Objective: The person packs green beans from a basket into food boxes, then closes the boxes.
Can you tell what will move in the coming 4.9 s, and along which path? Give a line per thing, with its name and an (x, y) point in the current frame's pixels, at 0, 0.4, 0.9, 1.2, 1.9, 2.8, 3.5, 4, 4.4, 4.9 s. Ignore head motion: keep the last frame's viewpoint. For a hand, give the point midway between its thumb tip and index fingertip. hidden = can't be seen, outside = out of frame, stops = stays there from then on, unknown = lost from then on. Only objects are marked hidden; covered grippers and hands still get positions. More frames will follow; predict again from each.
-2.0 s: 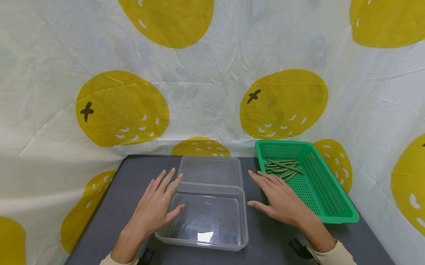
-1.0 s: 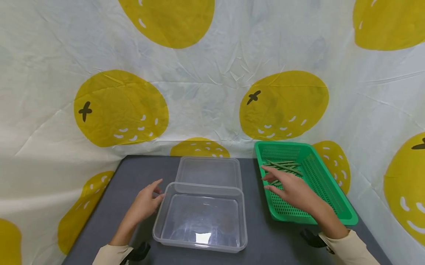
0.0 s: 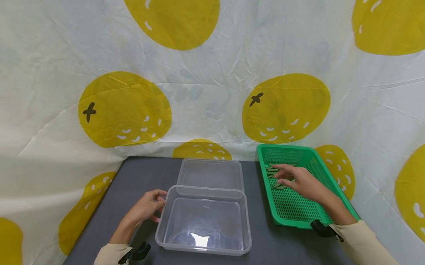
left hand: (170, 199) (170, 199) (170, 197) (171, 194) (174, 187) stops
right hand: (281, 176) (282, 178) (286, 176) (287, 176) (289, 176) (292, 180) (293, 181) (293, 183) (294, 185) (296, 175)

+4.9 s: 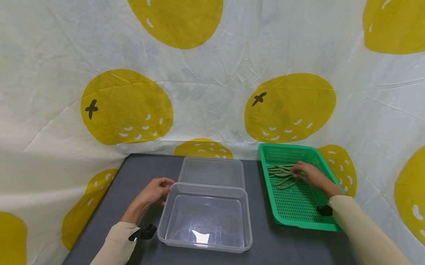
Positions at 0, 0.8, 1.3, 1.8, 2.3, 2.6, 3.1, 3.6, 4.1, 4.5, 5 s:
green bean: (291, 172) (291, 170) (288, 168) (284, 167) (277, 168) (271, 171) (257, 173) (248, 179) (239, 186) (230, 193) (220, 200)
right hand: (298, 176) (298, 171) (296, 170) (292, 169) (285, 170) (280, 173) (267, 178) (257, 184) (248, 190) (240, 197) (231, 205)

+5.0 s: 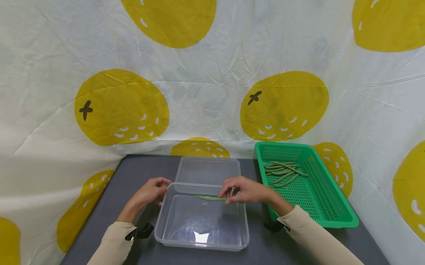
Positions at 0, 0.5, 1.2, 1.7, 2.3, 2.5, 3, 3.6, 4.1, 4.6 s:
green bean: (217, 199) (213, 226) stops
right hand: (228, 202) (226, 204) (245, 192) (256, 187) (271, 179) (275, 178) (285, 178) (290, 179) (292, 182) (293, 184)

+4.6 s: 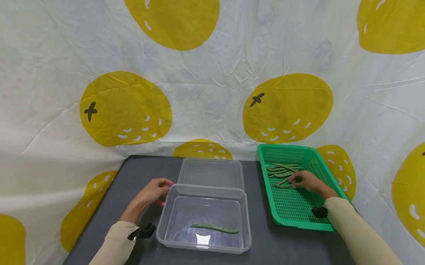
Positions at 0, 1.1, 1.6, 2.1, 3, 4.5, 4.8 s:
green bean: (291, 185) (292, 186) (291, 185) (288, 183) (282, 179) (249, 186) (243, 189)
right hand: (296, 186) (296, 189) (294, 187) (292, 184) (285, 180) (252, 189) (246, 192)

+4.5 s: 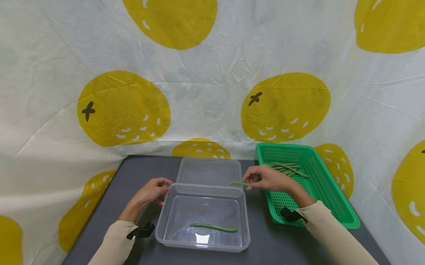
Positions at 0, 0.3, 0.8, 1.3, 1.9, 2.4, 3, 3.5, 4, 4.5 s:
green bean: (247, 185) (242, 187) (230, 193) (221, 197) (217, 200) (215, 216) stops
right hand: (250, 188) (244, 191) (233, 197) (225, 202) (221, 204) (228, 199) (248, 186) (262, 175) (274, 165) (282, 163)

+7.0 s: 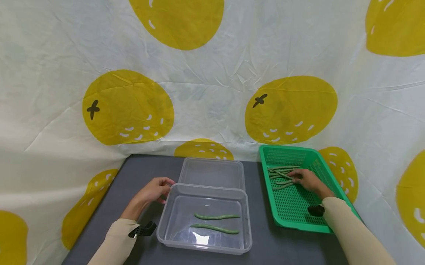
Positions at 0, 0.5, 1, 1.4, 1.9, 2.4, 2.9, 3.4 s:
green bean: (292, 178) (292, 179) (290, 175) (285, 174) (280, 171) (272, 172) (260, 177) (246, 181)
right hand: (295, 180) (296, 181) (293, 176) (290, 175) (284, 171) (275, 173) (264, 179) (252, 184)

